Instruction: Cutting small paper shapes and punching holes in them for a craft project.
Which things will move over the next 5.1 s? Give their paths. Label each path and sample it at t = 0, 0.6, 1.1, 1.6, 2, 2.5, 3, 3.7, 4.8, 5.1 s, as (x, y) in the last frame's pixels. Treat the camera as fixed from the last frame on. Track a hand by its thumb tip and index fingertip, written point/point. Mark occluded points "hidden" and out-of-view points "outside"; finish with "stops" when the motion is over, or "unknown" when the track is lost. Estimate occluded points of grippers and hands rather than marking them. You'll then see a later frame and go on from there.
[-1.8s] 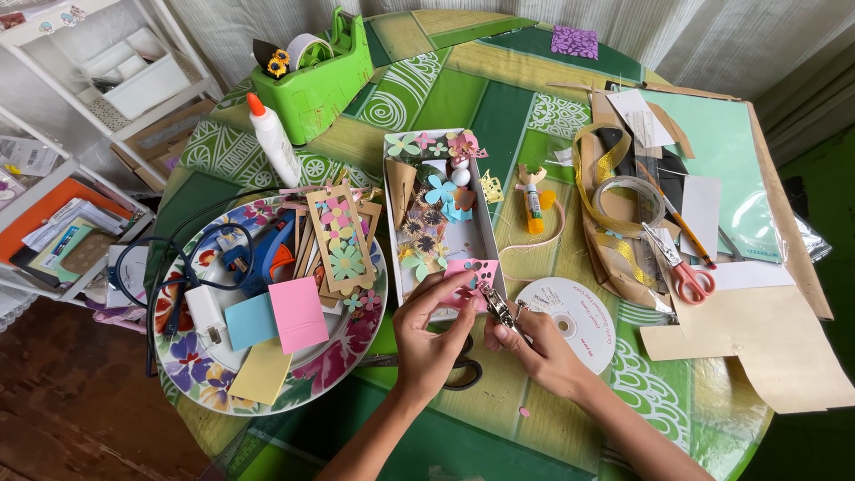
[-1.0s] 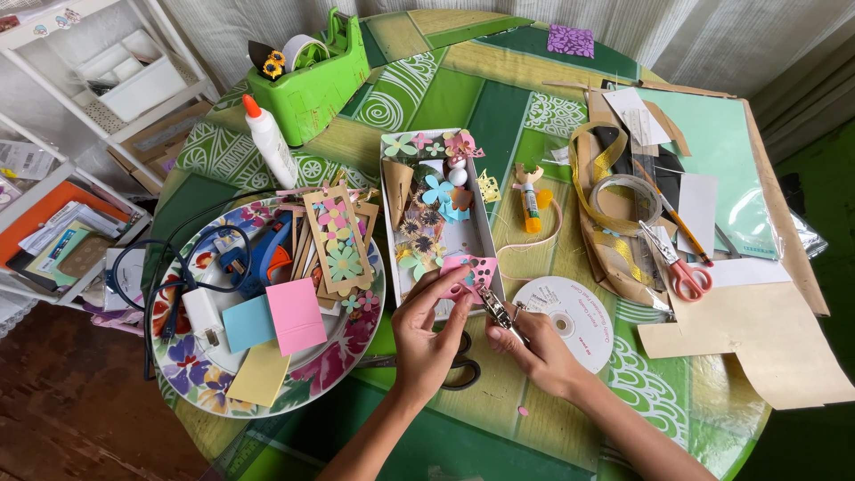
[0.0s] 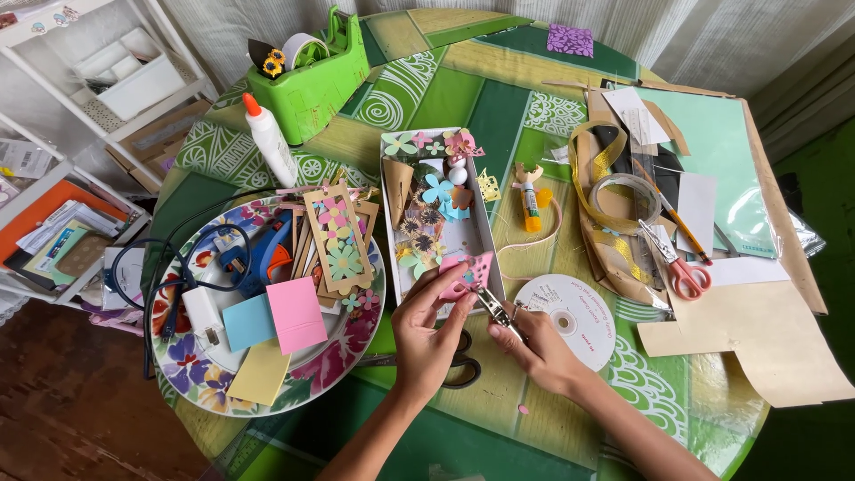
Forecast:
pink punched paper scrap: (468, 273) (466, 270) (466, 269) (466, 268) (464, 268) (447, 259) (447, 253) (457, 256) stops
metal hole punch: (494, 307) (493, 307) (497, 306) (497, 308) (497, 308) (498, 302) (518, 284) (504, 299) (490, 310) (491, 309)
left hand: (472, 296)/(466, 266) (471, 293)/(465, 259) (473, 295)/(465, 263) (472, 296)/(464, 262) (473, 297)/(465, 264) (456, 288)/(443, 255) (438, 282)/(436, 252) (441, 276)/(441, 254) (456, 291)/(455, 289) (456, 289)/(452, 287)
right hand: (490, 328)/(506, 343) (491, 327)/(490, 343) (491, 327)/(500, 346) (492, 327)/(492, 346) (490, 328)/(504, 349) (497, 321)/(504, 307) (520, 293)/(501, 312) (499, 315)/(507, 304) (489, 324)/(490, 326) (490, 324)/(496, 336)

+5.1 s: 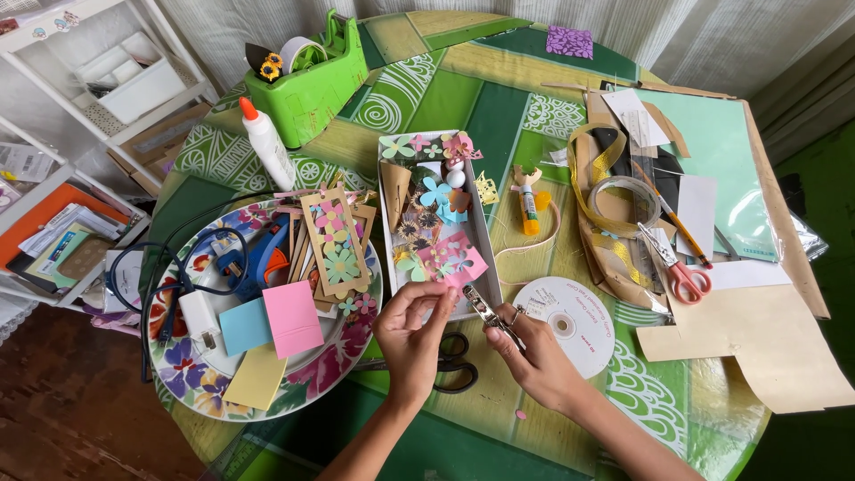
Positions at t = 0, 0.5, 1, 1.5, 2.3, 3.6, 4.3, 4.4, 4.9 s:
pink punched paper scrap: (453, 262) (465, 268) (469, 269) (469, 268) (472, 272) (483, 274) stops
metal hole punch: (489, 314) (495, 319) (498, 318) (499, 317) (500, 322) stops
left hand: (454, 294)/(450, 292) (462, 301)/(458, 302) (471, 305)/(466, 307) (466, 301)/(443, 272) (476, 307)/(474, 306) (480, 309)/(482, 315) stops

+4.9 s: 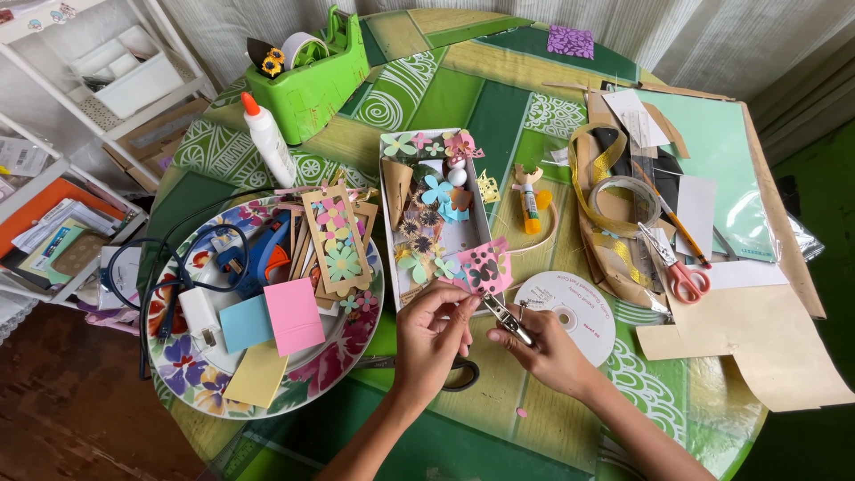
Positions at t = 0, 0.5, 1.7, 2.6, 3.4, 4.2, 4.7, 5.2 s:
pink punched paper scrap: (484, 269) (476, 263) (468, 257) (462, 262) (473, 269) (479, 273) (473, 275) (465, 273)
left hand: (477, 303)/(477, 310) (473, 300)/(476, 296) (466, 296)/(469, 296) (462, 302)/(462, 303) (470, 305)/(463, 312) (476, 309)/(474, 312) (475, 300)/(475, 306) (464, 294)/(466, 296)
right hand: (487, 336)/(507, 348) (488, 327)/(502, 333) (483, 327)/(481, 336) (488, 329)/(496, 356) (495, 324)/(485, 320) (491, 325)/(487, 327) (489, 323)/(494, 334) (489, 325)/(505, 342)

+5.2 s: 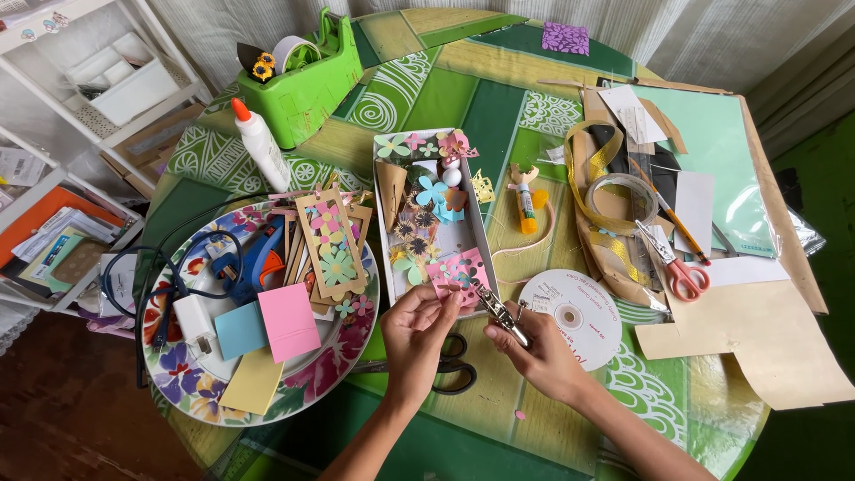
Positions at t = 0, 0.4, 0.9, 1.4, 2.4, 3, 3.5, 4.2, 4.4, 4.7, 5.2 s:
pink punched paper scrap: (458, 278) (460, 281) (421, 255) (446, 298) stops
metal hole punch: (498, 311) (499, 311) (511, 296) (527, 281) (419, 274) (428, 260) (439, 263) (425, 262) (427, 263) (427, 262) (427, 273)
left hand: (459, 299)/(460, 301) (460, 301)/(459, 305) (421, 280)/(425, 279) (421, 287)/(396, 248) (403, 278)/(404, 267) (425, 268)/(427, 254) (432, 274)/(436, 262) (429, 267)/(435, 265) (430, 269)/(436, 267) (427, 267)/(433, 261) (411, 263)/(423, 252)
right hand: (486, 329)/(502, 346) (483, 329)/(505, 345) (495, 316)/(486, 324) (518, 291)/(497, 305) (490, 316)/(488, 264) (459, 312)/(449, 278) (451, 318)/(453, 274) (459, 295)/(454, 276) (462, 295)/(453, 277) (465, 296)/(451, 278) (466, 303)/(464, 280)

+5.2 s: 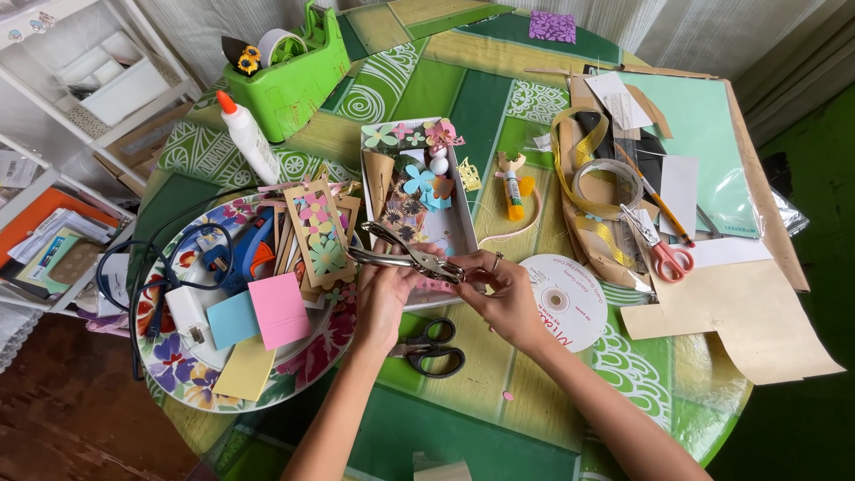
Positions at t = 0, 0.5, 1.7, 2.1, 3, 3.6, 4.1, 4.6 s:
metal hole punch: (414, 259) (415, 246) (445, 255) (425, 250) (495, 262) (557, 303) (543, 286) (540, 278)
left hand: (399, 250)/(410, 238) (417, 256)/(411, 225) (443, 269)/(442, 245) (428, 266)/(430, 242) (470, 294)/(464, 259) (490, 352)/(502, 353) (381, 284)/(395, 263) (377, 291)/(394, 264)
right hand: (453, 288)/(451, 265) (444, 289)/(440, 263) (453, 281)/(464, 292) (460, 277)/(454, 283) (503, 266)/(498, 269) (547, 281)/(557, 293) (544, 273)/(550, 248) (482, 313)/(453, 292)

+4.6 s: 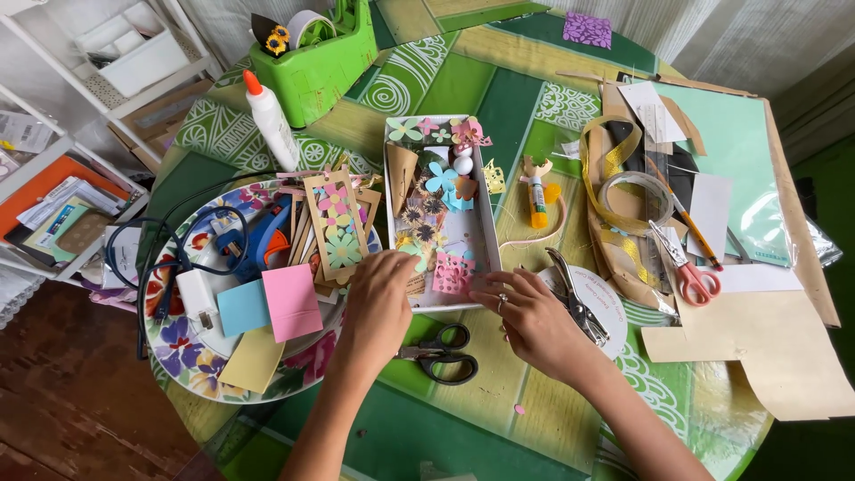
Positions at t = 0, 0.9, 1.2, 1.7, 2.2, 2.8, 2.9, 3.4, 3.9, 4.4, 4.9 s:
blue paper card: (242, 307) (242, 307) (243, 312) (231, 309) (346, 264) (405, 288) (409, 293) (415, 293) (418, 295) (416, 303) (418, 305)
black-handled scissors: (433, 353) (433, 353) (433, 353) (427, 359) (522, 313) (553, 328) (552, 329) (547, 327) (538, 322) (534, 325) (532, 328)
left hand: (395, 289)/(414, 262) (249, 325)/(257, 259) (242, 315)/(247, 273) (241, 311)/(238, 290) (366, 284)/(352, 226) (428, 309)/(428, 260) (426, 317)/(431, 266) (437, 327)/(446, 273) (439, 321)/(445, 281) (427, 323)/(439, 284) (431, 327)/(449, 287)
right hand: (502, 320)/(475, 297) (547, 278)/(528, 270) (548, 285)/(528, 274) (463, 369)/(438, 350) (559, 353)/(530, 303) (583, 354)/(540, 323) (581, 345)/(546, 321) (577, 342)/(545, 336) (570, 329)/(539, 337) (567, 328)/(542, 344) (560, 336)/(532, 338)

